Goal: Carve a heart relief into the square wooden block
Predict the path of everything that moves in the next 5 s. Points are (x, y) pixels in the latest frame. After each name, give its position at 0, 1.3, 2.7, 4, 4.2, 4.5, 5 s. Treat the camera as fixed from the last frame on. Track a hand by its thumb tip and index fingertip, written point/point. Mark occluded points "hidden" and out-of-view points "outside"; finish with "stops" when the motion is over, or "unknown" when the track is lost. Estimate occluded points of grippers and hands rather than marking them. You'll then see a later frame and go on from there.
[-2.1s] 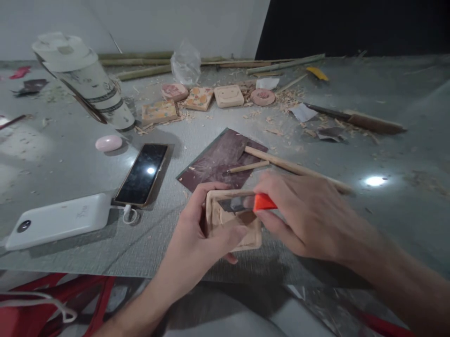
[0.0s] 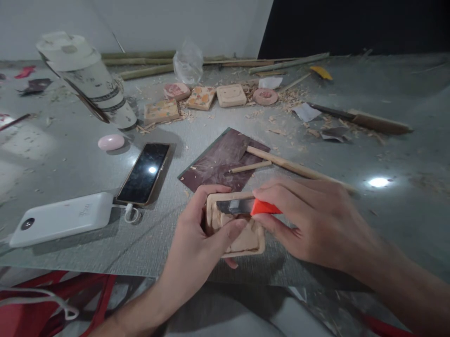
square wooden block with heart relief: (235, 225) (231, 222) (249, 238) (240, 217) (240, 214) (235, 209) (234, 211)
orange utility knife: (264, 207) (256, 209) (294, 186) (277, 182) (280, 163) (278, 199) (267, 214)
left hand: (248, 217)/(228, 196) (238, 209)/(225, 195) (252, 232)/(251, 203) (215, 204)/(229, 185) (239, 226)/(227, 183) (253, 230)/(226, 184) (257, 222)/(228, 187)
right hand: (262, 206)/(264, 213) (248, 207)/(255, 212) (244, 201)/(235, 210) (262, 181)/(268, 181) (272, 167)/(274, 168) (268, 201)/(269, 196) (257, 214)/(261, 214)

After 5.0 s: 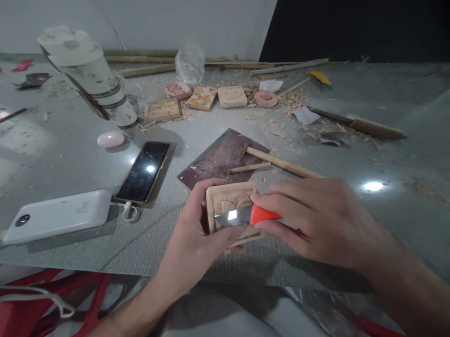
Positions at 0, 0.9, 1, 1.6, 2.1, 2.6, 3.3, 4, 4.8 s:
square wooden block with heart relief: (234, 212) (235, 216) (235, 217) (230, 209) (232, 218) (232, 209) (232, 212) (232, 209) (238, 199)
orange utility knife: (266, 214) (265, 214) (264, 214) (265, 218) (263, 215) (266, 218) (270, 203) (276, 190) (276, 171)
left hand: (257, 223)/(228, 187) (253, 220)/(227, 191) (252, 222)/(227, 191) (255, 229)/(224, 187) (250, 219)/(223, 191) (257, 226)/(224, 187) (245, 214)/(222, 186) (225, 199)/(204, 190) (227, 218)/(213, 172)
right hand: (257, 215)/(261, 214) (259, 215)/(263, 216) (258, 215)/(263, 216) (258, 215)/(261, 214) (257, 214)/(255, 208) (260, 216)/(261, 214) (264, 206)/(262, 205) (246, 201)/(272, 211) (256, 179)/(252, 176)

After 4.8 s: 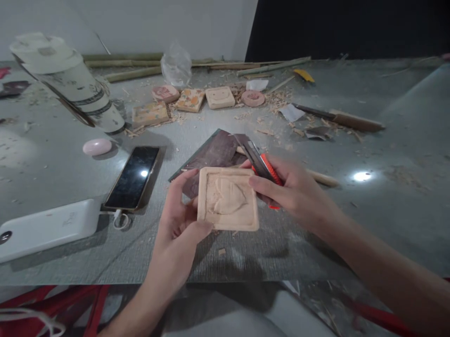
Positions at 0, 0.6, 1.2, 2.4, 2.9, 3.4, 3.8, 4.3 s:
square wooden block with heart relief: (228, 198) (234, 204) (238, 230) (220, 229) (211, 221) (207, 222) stops
orange utility knife: (263, 168) (264, 166) (259, 177) (250, 201) (261, 186) (255, 204) (254, 207) (249, 208)
left hand: (217, 218)/(201, 173) (215, 208)/(211, 177) (202, 191)/(233, 201) (237, 223)/(218, 197) (220, 207)/(200, 191) (227, 211)/(200, 201) (228, 214)/(201, 203) (224, 213)/(197, 204)
right hand: (243, 177)/(241, 175) (242, 175)/(238, 170) (236, 189)/(231, 185) (243, 206)/(249, 208) (250, 189)/(257, 197) (248, 210)/(255, 211) (248, 212)/(258, 214) (242, 211)/(254, 212)

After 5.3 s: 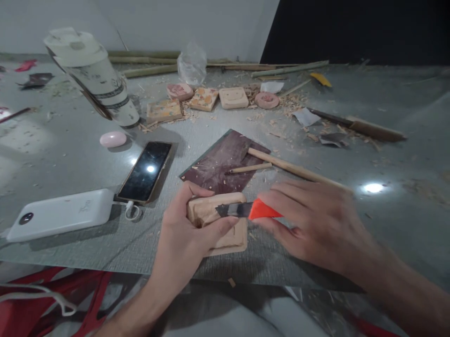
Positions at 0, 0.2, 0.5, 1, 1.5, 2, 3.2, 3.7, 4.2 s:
orange utility knife: (263, 210) (266, 209) (267, 211) (261, 210) (254, 211) (260, 207) (253, 212) (259, 208) (261, 208)
right hand: (256, 210)/(264, 211) (258, 210)/(265, 210) (259, 213)/(267, 212) (253, 212)/(264, 216) (250, 214)/(257, 211) (251, 210)/(265, 224) (251, 211)/(257, 208) (252, 211)/(265, 220) (255, 209)/(268, 216)

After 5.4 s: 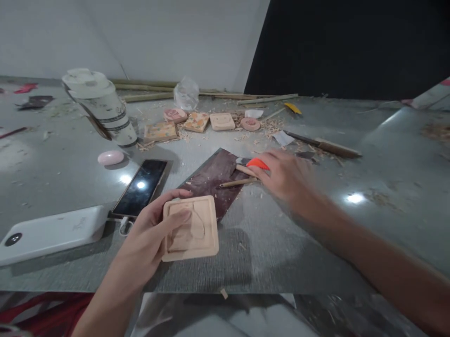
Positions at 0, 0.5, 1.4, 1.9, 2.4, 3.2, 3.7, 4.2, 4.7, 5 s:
square wooden block with heart relief: (191, 227) (180, 208) (207, 214) (208, 218) (207, 217) (211, 221) (208, 219) (213, 222) (212, 215) (213, 216)
small wooden-handled chisel: (238, 183) (229, 180) (232, 208) (231, 213) (227, 210) (230, 216) (234, 209) (232, 213) (234, 213) (234, 216)
left hand: (198, 208)/(190, 197) (175, 193)/(175, 184) (182, 200)/(199, 177) (187, 201)/(202, 180) (182, 201)/(198, 178) (184, 205)/(201, 180) (179, 196)/(202, 177) (187, 200)/(208, 181) (188, 205)/(202, 178) (189, 206)/(202, 179)
right hand: (252, 166)/(257, 169) (236, 181)/(238, 187) (236, 215)/(240, 219) (235, 217)/(240, 228) (231, 217)/(236, 228) (234, 220)/(240, 233) (234, 215)/(246, 226) (237, 219)/(246, 232) (237, 219)/(250, 231) (239, 221)/(250, 234)

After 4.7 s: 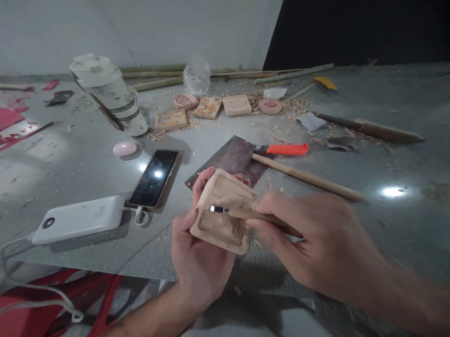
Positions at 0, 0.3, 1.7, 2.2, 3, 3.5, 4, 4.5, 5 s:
small wooden-handled chisel: (252, 215) (252, 218) (247, 215) (242, 220) (245, 212) (248, 209) (251, 211) (248, 215) (253, 193)
left hand: (198, 200)/(214, 170) (198, 201)/(214, 171) (196, 201)/(213, 173) (199, 202)/(216, 179) (197, 198)/(210, 176) (203, 197)/(219, 176) (201, 198)/(217, 176) (202, 200)/(214, 177) (196, 205)/(211, 178)
right hand: (254, 218)/(270, 232) (256, 220)/(269, 235) (253, 219)/(267, 235) (257, 224)/(251, 239) (243, 214)/(262, 228) (248, 208)/(263, 225) (250, 216)/(258, 226) (247, 218)/(261, 237) (252, 194)/(265, 225)

